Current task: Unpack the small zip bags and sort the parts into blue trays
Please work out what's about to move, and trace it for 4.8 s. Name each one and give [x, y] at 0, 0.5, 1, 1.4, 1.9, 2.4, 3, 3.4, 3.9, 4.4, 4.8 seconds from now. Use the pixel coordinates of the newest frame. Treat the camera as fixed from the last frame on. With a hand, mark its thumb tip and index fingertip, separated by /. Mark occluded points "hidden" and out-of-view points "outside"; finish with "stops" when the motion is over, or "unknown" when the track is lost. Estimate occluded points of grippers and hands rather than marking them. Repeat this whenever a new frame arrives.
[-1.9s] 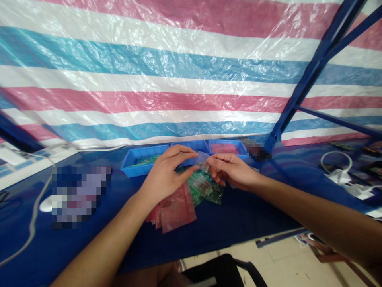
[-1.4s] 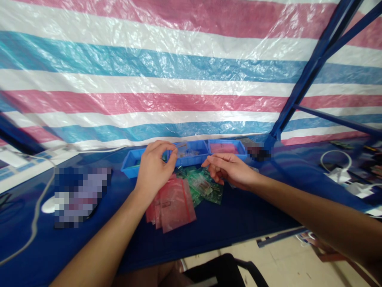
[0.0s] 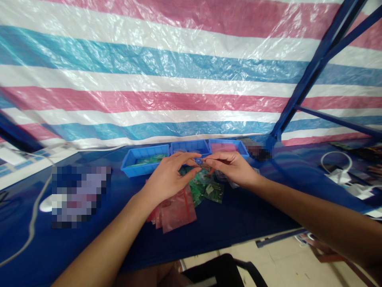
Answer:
small clear zip bag: [202, 162] [204, 166] [209, 166] [209, 166] [207, 168] [204, 167] [206, 166] [207, 167] [206, 170] [206, 159] [206, 164]
left hand: [200, 169]/[203, 157] [202, 168]/[204, 155] [202, 175]/[210, 158] [200, 175]/[208, 159] [201, 171]/[205, 156] [200, 164]/[200, 149] [207, 171]/[207, 158] [203, 167]/[205, 154] [203, 165]/[205, 158] [205, 167]/[204, 153] [202, 168]/[204, 152]
right hand: [208, 164]/[204, 164] [207, 175]/[206, 163] [208, 179]/[205, 166] [206, 180]/[204, 165] [207, 176]/[204, 163] [206, 177]/[201, 161] [207, 169]/[206, 168] [206, 173]/[204, 161] [204, 185]/[203, 167] [208, 166]/[210, 165] [205, 174]/[205, 158]

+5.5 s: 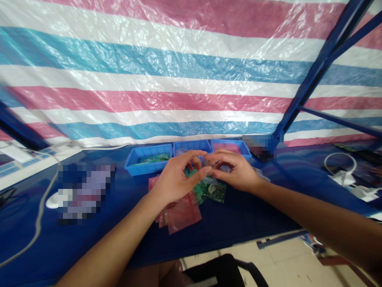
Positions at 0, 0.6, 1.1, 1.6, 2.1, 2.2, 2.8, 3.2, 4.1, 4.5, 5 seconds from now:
small clear zip bag: [208, 163] [211, 158] [185, 141] [192, 152] hidden hidden hidden hidden hidden hidden hidden
small green zip bag: [216, 191] [216, 191] [216, 191] [216, 191] [214, 186] [214, 186] [205, 160] [206, 162] [209, 164] [203, 156] [205, 160]
left hand: [209, 169]/[208, 157] [209, 172]/[216, 163] [190, 157]/[191, 141] [188, 157]/[190, 152] [192, 157]/[194, 154] [194, 158]/[197, 156] [203, 165]/[203, 146] [201, 167]/[207, 160] [205, 171]/[210, 164] [198, 158]/[195, 144] [193, 160]/[204, 153]
right hand: [210, 171]/[205, 162] [215, 153]/[216, 168] [216, 151]/[210, 163] [205, 194]/[200, 179] [207, 188]/[205, 190] [208, 186]/[206, 188] [209, 169]/[209, 158] [212, 161]/[207, 157] [213, 157]/[220, 170] [214, 157]/[211, 153] [211, 164]/[208, 156]

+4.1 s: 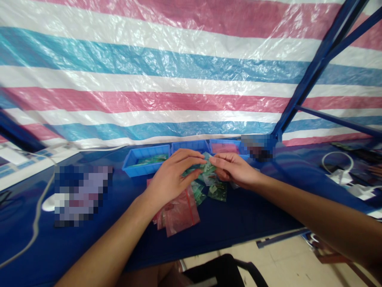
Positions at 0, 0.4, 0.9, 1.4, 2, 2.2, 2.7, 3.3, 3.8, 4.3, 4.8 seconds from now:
small green zip bag: [207, 165] [201, 157] [203, 161] [206, 156] [202, 155] [180, 148] [155, 158] hidden hidden hidden hidden
pink zip bag: [182, 212] [182, 212] [182, 212] [182, 212] [182, 212] [182, 212] [182, 212] [182, 212] [187, 196] [200, 177] [203, 169]
left hand: [203, 172]/[208, 165] [196, 159]/[193, 145] [191, 161]/[202, 154] [196, 159]/[193, 164] [200, 169]/[209, 161] [183, 153]/[185, 149] [160, 153]/[155, 155] [176, 152]/[178, 147] [182, 153]/[186, 147] [180, 175]/[196, 164] [194, 170]/[195, 169]
right hand: [211, 158]/[218, 171] [212, 158]/[209, 154] [210, 165]/[207, 157] [212, 155]/[218, 168] [209, 173]/[202, 169] [208, 174]/[202, 166] [204, 182]/[198, 174] [202, 200]/[187, 203] [204, 191]/[196, 192] [209, 163]/[207, 163] [211, 160]/[209, 162]

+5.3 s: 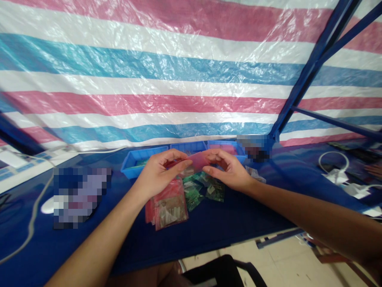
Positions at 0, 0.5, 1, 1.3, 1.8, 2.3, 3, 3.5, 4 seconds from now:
pink zip bag: [198, 163] [199, 164] [198, 163] [205, 157] [198, 155] [204, 154] [199, 161] [205, 158] [200, 157]
left hand: [191, 163]/[190, 163] [194, 166]/[193, 164] [189, 159]/[187, 154] [202, 175]/[202, 164] [194, 160]/[195, 166] [197, 165]/[196, 160] [196, 163]/[199, 158] [207, 175]/[205, 165] [195, 162]/[195, 155]
right hand: [205, 169]/[204, 158] [207, 165]/[208, 164] [206, 165]/[209, 165] [208, 164]/[211, 162] [209, 161]/[213, 151] [210, 159]/[213, 158] [205, 169]/[204, 157] [206, 166]/[204, 163] [206, 165]/[207, 157]

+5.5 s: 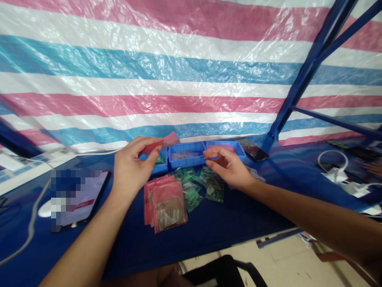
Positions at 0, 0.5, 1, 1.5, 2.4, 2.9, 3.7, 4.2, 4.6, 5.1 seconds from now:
pink zip bag: [161, 144] [210, 138] [222, 147] [222, 153] [217, 151] [222, 150] stops
pile of clear zip bags: hidden [237, 176] [237, 176] [237, 176] [237, 176] [237, 176] [232, 177] [209, 178] [199, 181] [197, 181]
left hand: [162, 149]/[164, 142] [184, 161]/[190, 153] [182, 161]/[187, 159] [182, 163]/[187, 162] [184, 164]/[189, 164] [182, 163]/[186, 160] [185, 164]/[189, 163] [184, 165]/[188, 163] [180, 164]/[187, 161] [189, 170]/[194, 166]
right hand: [207, 163]/[205, 154] [225, 143]/[219, 141] [234, 147]/[232, 150] [233, 157]/[227, 156] [229, 164]/[222, 162] [232, 156]/[226, 150] [237, 193]/[228, 170] [214, 175]/[198, 173] [197, 194]/[188, 181] [202, 187]/[199, 187]

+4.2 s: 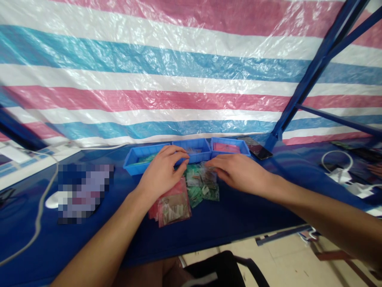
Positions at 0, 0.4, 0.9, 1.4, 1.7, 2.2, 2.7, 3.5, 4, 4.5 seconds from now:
pile of clear zip bags: [214, 175] [204, 177] [202, 176] [208, 178] stops
small clear zip bag: hidden hidden [196, 172] [196, 172] [198, 171] [202, 174] [202, 166] [198, 163] stops
left hand: [188, 161]/[191, 160] [184, 160]/[191, 158] [193, 166]/[198, 163] [192, 168]/[197, 165] [193, 167]/[196, 165] [200, 177]/[204, 172] [201, 169]/[202, 148] [195, 161]/[195, 146] [195, 163]/[198, 157] [196, 166]/[196, 147]
right hand: [217, 172]/[202, 169] [201, 190]/[192, 177] [205, 183]/[203, 183] [208, 176]/[203, 178] [209, 175]/[205, 178] [208, 171]/[208, 180] [209, 169]/[206, 165] [208, 173]/[202, 165] [207, 180]/[199, 169] [208, 180]/[199, 169]

